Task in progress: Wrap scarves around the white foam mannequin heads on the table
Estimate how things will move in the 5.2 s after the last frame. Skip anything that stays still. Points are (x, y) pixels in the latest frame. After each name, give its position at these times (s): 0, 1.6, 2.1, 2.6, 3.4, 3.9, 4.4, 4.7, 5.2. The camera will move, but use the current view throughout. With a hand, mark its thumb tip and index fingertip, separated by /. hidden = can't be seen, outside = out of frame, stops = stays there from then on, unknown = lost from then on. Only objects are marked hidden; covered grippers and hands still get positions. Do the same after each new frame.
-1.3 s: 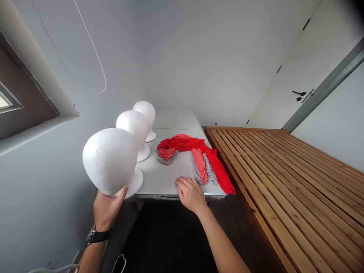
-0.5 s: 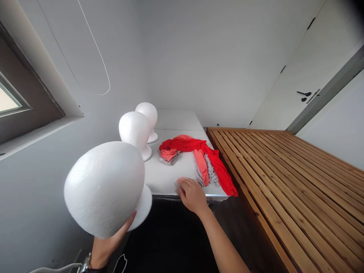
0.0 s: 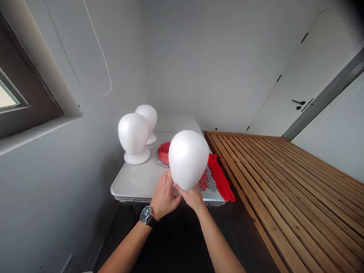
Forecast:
bright red scarf: (219, 174) (249, 123) (283, 101) (211, 176) (192, 209) (173, 197) (172, 196) (173, 195) (175, 194)
left hand: (180, 190)/(178, 171) (349, 39)/(332, 57) outside (170, 125)/(170, 132) (166, 200)/(172, 202) unknown

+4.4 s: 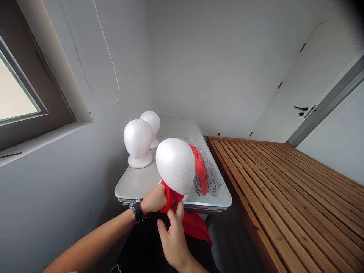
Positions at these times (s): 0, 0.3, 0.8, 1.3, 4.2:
bright red scarf: (173, 199) (174, 198) (176, 197) (174, 197) (174, 216)
left hand: (173, 202)/(171, 201) (171, 199)/(172, 203) (156, 185)/(160, 181) (158, 184)/(157, 180) (170, 193)/(169, 177)
right hand: (158, 221)/(162, 203) (170, 212)/(170, 202) (186, 206)/(185, 205) (188, 204)/(187, 203) unknown

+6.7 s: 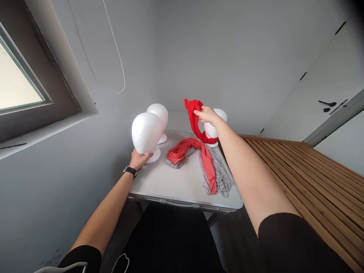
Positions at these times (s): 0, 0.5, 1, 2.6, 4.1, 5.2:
white foam mannequin head: (147, 134) (140, 139) (193, 159) stops
bright red scarf: (195, 121) (206, 135) stops
coral pink scarf: (197, 146) (197, 146) (197, 146) (207, 142) outside (298, 49)
left hand: (152, 152)/(147, 145) (148, 162)/(141, 152) (195, 183)/(185, 167) (193, 120)/(189, 121) unknown
right hand: (195, 110)/(196, 111) (203, 188)/(200, 184) (189, 192)/(196, 172) (200, 212)/(201, 200) outside (254, 101)/(249, 100)

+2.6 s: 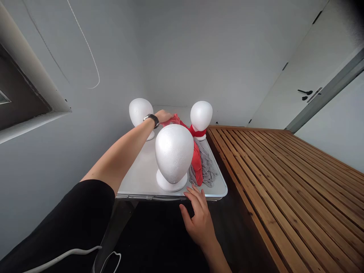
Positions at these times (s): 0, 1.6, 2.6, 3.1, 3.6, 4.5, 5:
coral pink scarf: (191, 136) outside (239, 33) (199, 50) (177, 125) (154, 176) (158, 188)
right hand: (184, 205)/(184, 194) (336, 70)/(327, 83) (205, 88)/(207, 88) (247, 125)/(241, 127) (197, 134)/(199, 139) (182, 183)/(186, 178) (165, 190)/(164, 182)

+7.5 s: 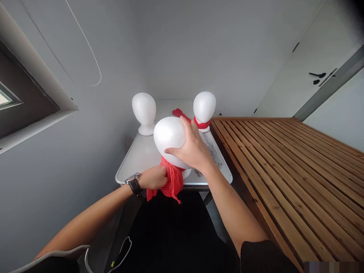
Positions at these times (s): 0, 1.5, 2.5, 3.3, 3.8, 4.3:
white foam mannequin head: (173, 143) (262, 129) (272, 123) (211, 122) stops
coral pink scarf: (172, 180) (228, 166) (245, 159) (212, 148) stops
grey fringed scarf: (212, 152) (194, 142) (192, 140) (175, 147) stops
left hand: (165, 180)/(168, 183) (178, 144)/(171, 135) (214, 151)/(213, 144) (182, 153)/(180, 150) stops
right hand: (168, 150)/(184, 117) (246, 137)/(314, 108) (259, 129)/(322, 96) (204, 122)/(222, 106) (199, 123)/(217, 106) (203, 122)/(224, 106)

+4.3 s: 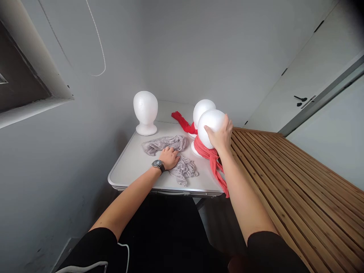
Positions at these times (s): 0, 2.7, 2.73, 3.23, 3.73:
white foam mannequin head: (146, 110) (120, 115) (122, 122) (147, 155) (168, 147)
grey fringed scarf: (175, 150) (178, 155) (178, 155) (181, 153) (189, 151)
left hand: (180, 156)/(178, 153) (145, 147)/(138, 140) (146, 155)/(137, 146) (159, 180)/(147, 166) (173, 170)/(163, 158)
right hand: (206, 128)/(227, 115) (190, 196)/(192, 182) (186, 196)/(190, 180) (167, 175)/(174, 161) (189, 161)/(186, 161)

